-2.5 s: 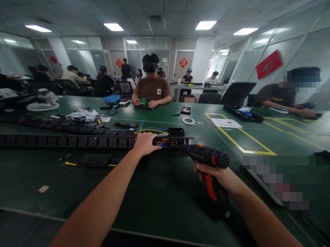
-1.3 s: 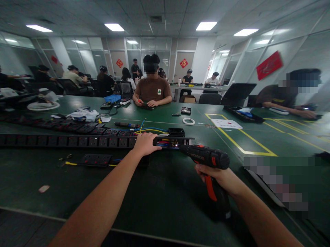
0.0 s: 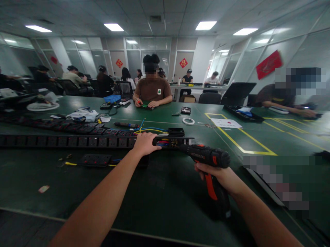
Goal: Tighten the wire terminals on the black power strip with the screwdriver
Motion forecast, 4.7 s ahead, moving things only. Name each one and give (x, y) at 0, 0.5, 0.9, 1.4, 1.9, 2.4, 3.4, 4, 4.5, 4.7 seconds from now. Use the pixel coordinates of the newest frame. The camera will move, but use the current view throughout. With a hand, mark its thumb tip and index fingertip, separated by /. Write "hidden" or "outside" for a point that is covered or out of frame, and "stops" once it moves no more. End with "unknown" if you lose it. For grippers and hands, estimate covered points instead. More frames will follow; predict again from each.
right hand: (195, 164)/(197, 168) (196, 165)/(199, 170) (195, 166)/(199, 171) (195, 165)/(200, 171) (195, 166)/(199, 171) (195, 166)/(199, 171) (197, 164)/(191, 161) (196, 165)/(198, 173) stops

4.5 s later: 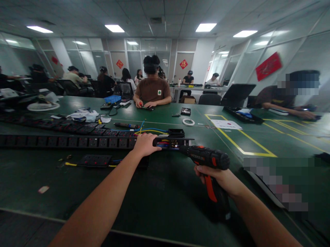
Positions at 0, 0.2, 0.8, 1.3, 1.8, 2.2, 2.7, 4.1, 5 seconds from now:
right hand: (196, 167)/(199, 174) (196, 168)/(199, 174) (196, 168)/(199, 174) (197, 167)/(193, 168) (196, 168)/(196, 170) (196, 167)/(197, 171) (195, 167)/(200, 174) (196, 167)/(200, 173) (195, 167)/(196, 169)

